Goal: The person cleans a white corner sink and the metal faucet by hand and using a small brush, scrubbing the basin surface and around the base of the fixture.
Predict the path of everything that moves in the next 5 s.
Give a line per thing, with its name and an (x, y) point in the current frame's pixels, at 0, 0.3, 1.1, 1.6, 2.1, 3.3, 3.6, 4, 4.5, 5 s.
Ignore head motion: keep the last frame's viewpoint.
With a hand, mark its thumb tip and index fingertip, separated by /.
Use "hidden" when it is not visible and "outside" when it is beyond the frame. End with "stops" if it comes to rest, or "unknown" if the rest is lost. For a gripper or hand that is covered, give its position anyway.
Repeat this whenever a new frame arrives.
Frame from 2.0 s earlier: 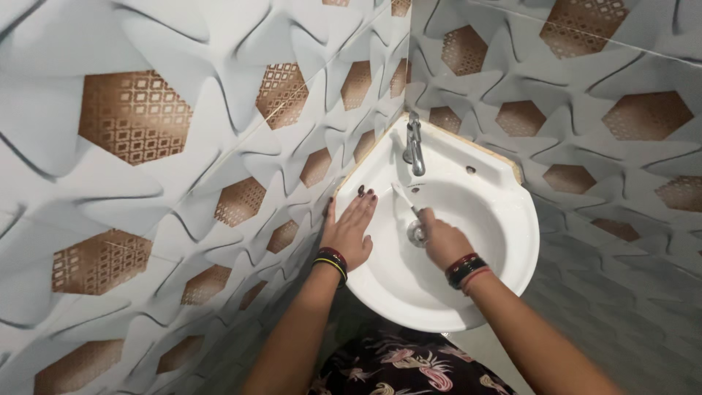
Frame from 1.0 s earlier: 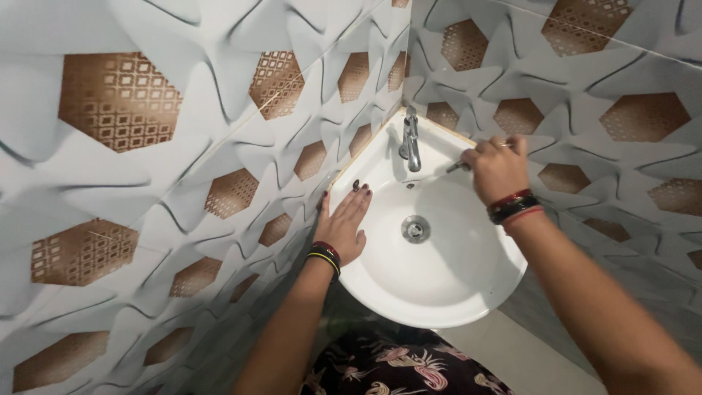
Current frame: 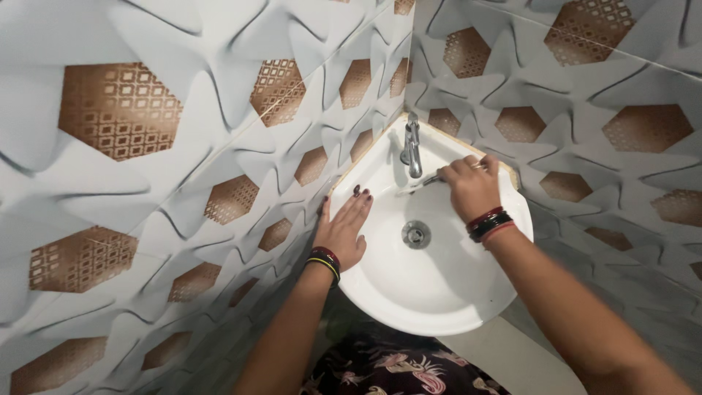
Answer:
small white toothbrush with dark grip: (431, 180) (431, 178) (434, 192) (434, 176) (438, 182) (422, 163) (422, 161) (425, 158) (425, 187) (426, 184)
right hand: (452, 174)/(444, 176) (455, 171)/(444, 174) (457, 185)/(441, 189) (458, 169)/(448, 170) (462, 175)/(453, 178) (441, 154)/(430, 161) (436, 152)/(429, 159) (449, 147)/(438, 155) (436, 180)/(436, 182) (442, 177)/(441, 179)

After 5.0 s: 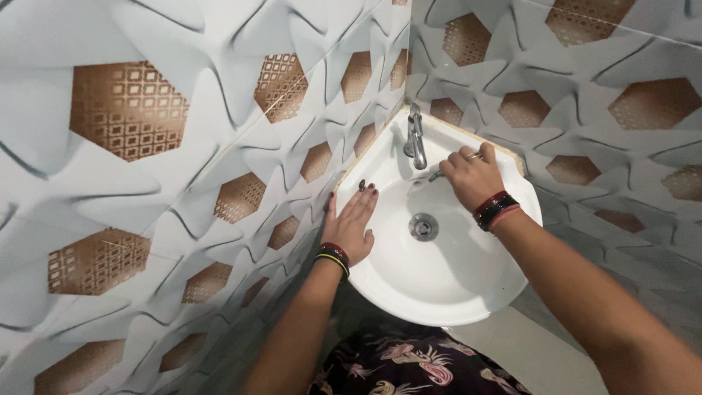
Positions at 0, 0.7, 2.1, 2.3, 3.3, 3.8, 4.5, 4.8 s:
small white toothbrush with dark grip: (434, 177) (441, 175) (442, 200) (449, 221) (430, 238) (424, 233) stops
right hand: (451, 168)/(449, 171) (458, 168)/(453, 169) (458, 195)/(458, 201) (460, 221)/(458, 224) (442, 255)/(431, 232) (440, 253)/(432, 240) (418, 250)/(412, 239) (423, 253)/(411, 234)

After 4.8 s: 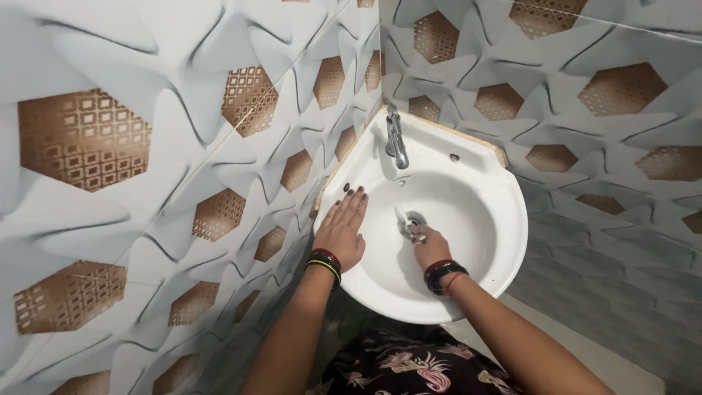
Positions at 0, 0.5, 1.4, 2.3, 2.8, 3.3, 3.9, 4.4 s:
small white toothbrush with dark grip: (409, 226) (396, 252) (404, 265) (411, 268) (426, 239) (413, 271) (433, 254) (418, 263)
right hand: (416, 245)/(402, 228) (412, 259)/(397, 244) (415, 266)/(401, 260) (428, 272)/(411, 266) (436, 253)/(432, 252) (426, 270)/(423, 273) (445, 251)/(439, 250) (435, 272)/(421, 270)

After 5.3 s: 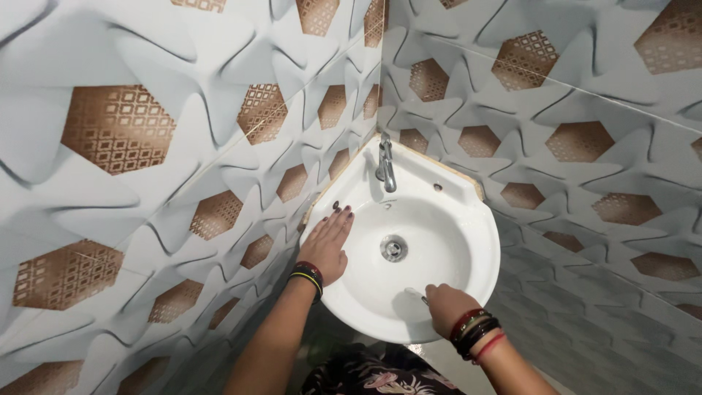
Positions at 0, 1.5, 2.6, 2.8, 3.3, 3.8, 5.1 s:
small white toothbrush with dark grip: (423, 298) (489, 307) (448, 342) (484, 319) (480, 334) (502, 296) (501, 222)
left hand: (339, 254)/(349, 214) (414, 320)/(407, 315) (385, 291)/(369, 290) (373, 284)/(358, 278) (410, 318)/(398, 307) (439, 333)/(403, 305) (440, 338)/(400, 316)
right hand: (438, 308)/(434, 302) (516, 335)/(506, 324) (477, 368)/(469, 359) (494, 350)/(488, 340) (503, 348)/(503, 346) (524, 312)/(518, 304) (513, 242)/(510, 234)

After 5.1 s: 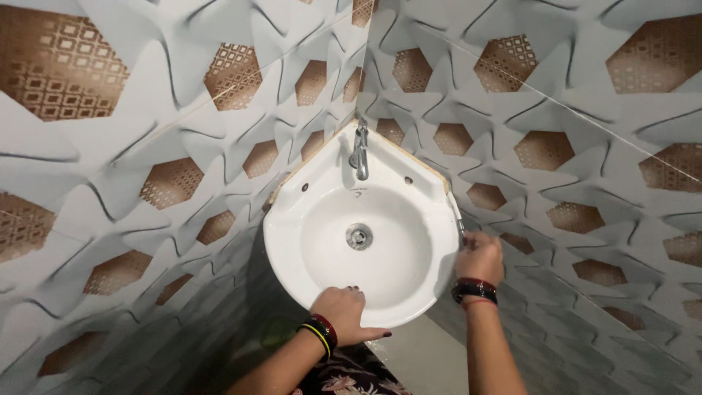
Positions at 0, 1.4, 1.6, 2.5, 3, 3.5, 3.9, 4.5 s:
small white toothbrush with dark grip: (461, 227) (403, 208) (398, 217) (416, 218) (413, 220) (405, 216) (404, 218) (422, 225)
left hand: (387, 336)/(351, 310) (386, 221)/(396, 203) (385, 229)/(392, 215) (402, 226)/(405, 220) (397, 228)/(399, 222) (391, 225)/(391, 219) (387, 228)/(390, 220) (409, 235)/(407, 230)
right hand: (469, 248)/(467, 239) (438, 257)/(444, 240) stops

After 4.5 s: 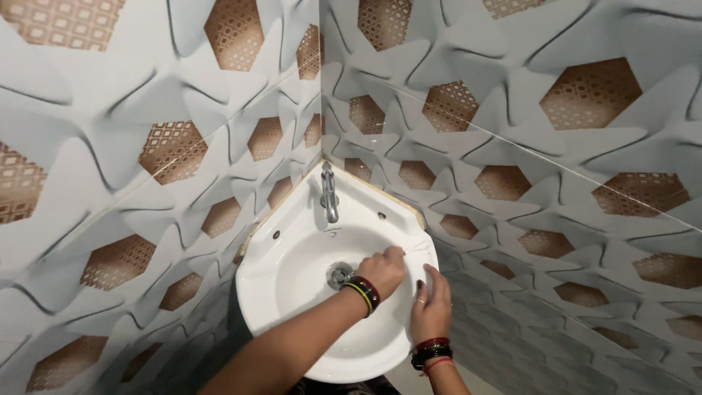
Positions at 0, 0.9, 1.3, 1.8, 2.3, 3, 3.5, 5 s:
small white toothbrush with dark grip: (406, 252) (392, 244) (395, 252) (396, 256) (395, 252) (393, 236) (399, 254) (390, 239)
left hand: (394, 264)/(391, 259) (382, 255)/(380, 248) (380, 260)/(381, 253) (381, 263)/(382, 256) (382, 260)/(379, 253) (379, 246)/(379, 240) (386, 260)/(385, 255) (377, 247)/(374, 242)

